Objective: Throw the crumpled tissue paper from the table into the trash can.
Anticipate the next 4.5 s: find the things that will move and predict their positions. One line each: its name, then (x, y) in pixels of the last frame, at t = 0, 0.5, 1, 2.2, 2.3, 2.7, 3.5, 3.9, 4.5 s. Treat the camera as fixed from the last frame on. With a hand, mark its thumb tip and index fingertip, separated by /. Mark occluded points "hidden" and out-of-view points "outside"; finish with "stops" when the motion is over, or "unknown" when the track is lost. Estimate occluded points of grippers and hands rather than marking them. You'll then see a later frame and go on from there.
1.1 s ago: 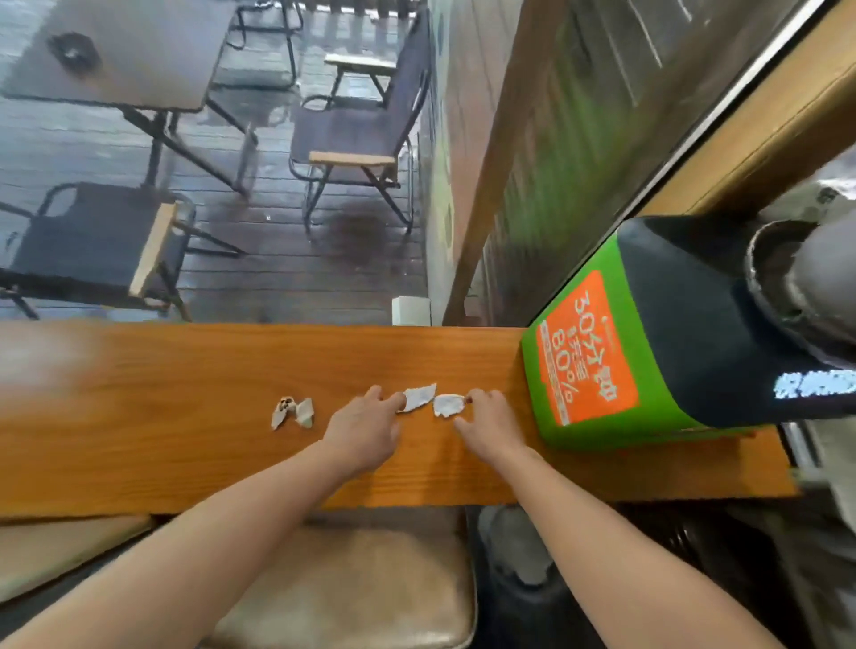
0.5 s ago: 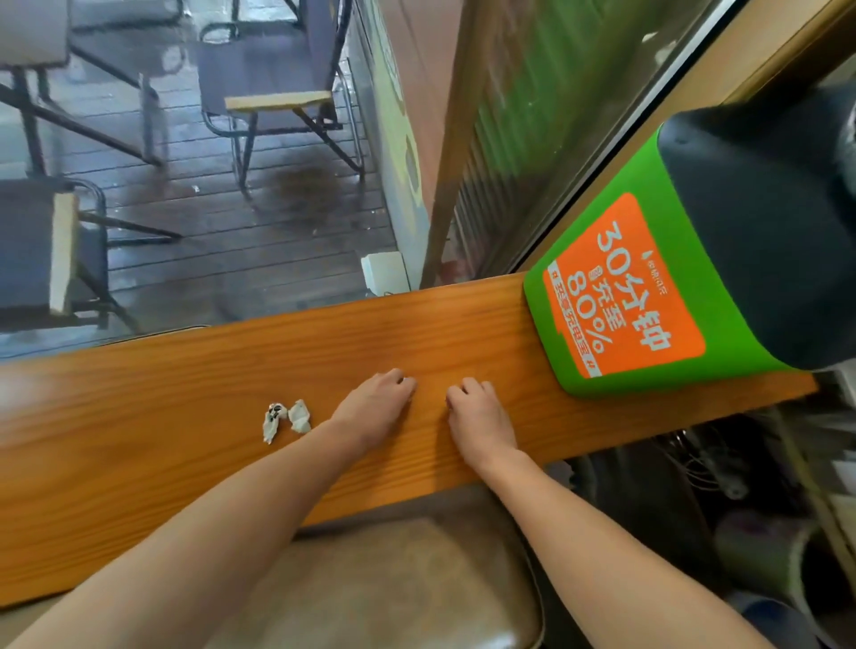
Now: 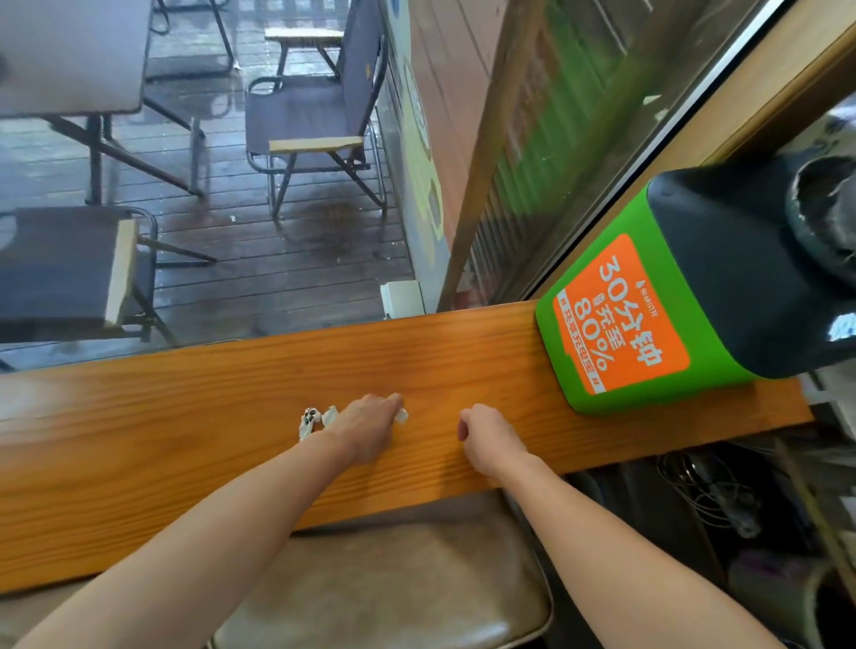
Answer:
crumpled off-white tissue: (330, 416) (330, 416) (330, 416) (330, 416) (331, 421) (345, 436) (408, 434) hidden hidden
left hand: (384, 415)/(392, 418) (362, 407)/(371, 423) (335, 397)/(359, 377) (315, 425)/(304, 391) (315, 425)/(309, 402) (316, 433)/(304, 423) (326, 433)/(331, 432) (419, 449)/(429, 445) (660, 571)/(674, 566)
right hand: (475, 431)/(464, 438) (449, 430)/(447, 439) (414, 409)/(422, 416) (326, 425)/(328, 394) (326, 427)/(324, 404) (337, 440)/(341, 418) (404, 434)/(411, 435) (479, 449)/(486, 452) (718, 604)/(720, 595)

